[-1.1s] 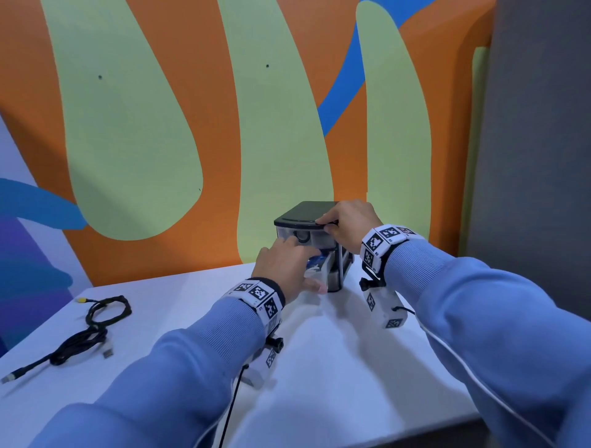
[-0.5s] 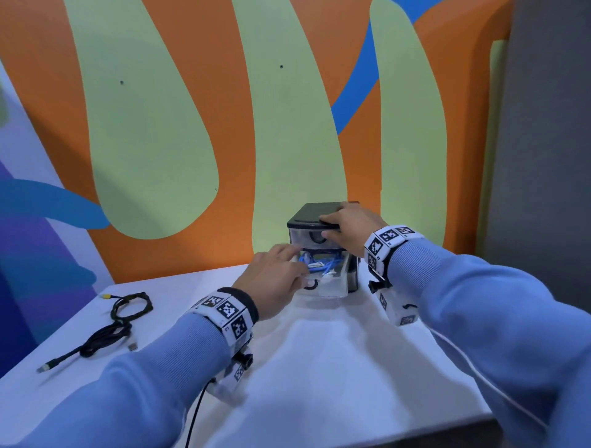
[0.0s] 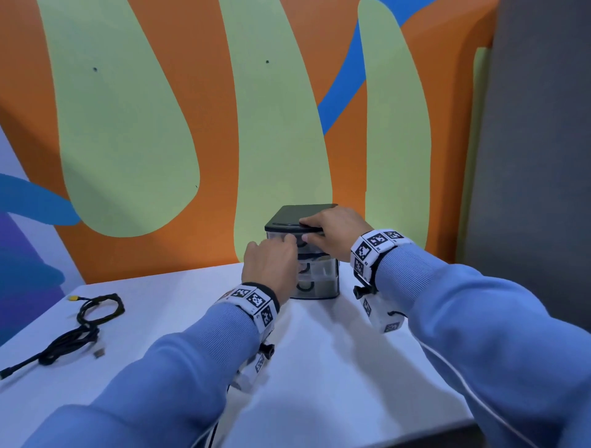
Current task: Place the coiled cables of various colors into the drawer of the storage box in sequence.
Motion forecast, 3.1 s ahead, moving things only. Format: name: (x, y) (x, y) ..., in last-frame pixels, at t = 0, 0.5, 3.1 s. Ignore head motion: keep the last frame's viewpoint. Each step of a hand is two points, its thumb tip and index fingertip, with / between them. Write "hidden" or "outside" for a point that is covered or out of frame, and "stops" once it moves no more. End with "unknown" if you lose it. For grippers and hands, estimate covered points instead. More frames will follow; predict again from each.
clear plastic drawer: (312, 288) (312, 288) (286, 320)
left hand: (297, 259)/(290, 255) (288, 304)/(291, 300) unknown

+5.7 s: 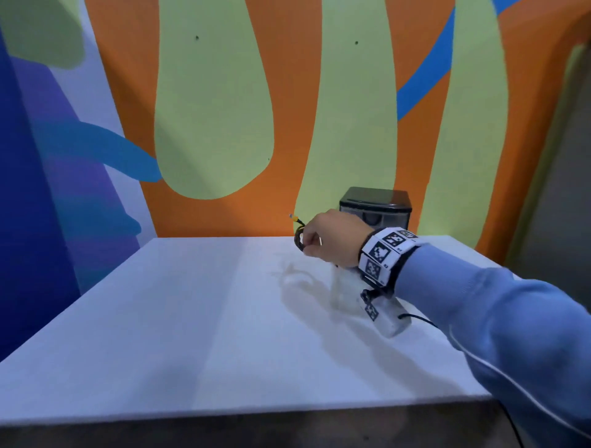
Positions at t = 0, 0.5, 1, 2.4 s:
clear plastic drawer: (351, 290) (351, 290) (351, 290) (392, 261)

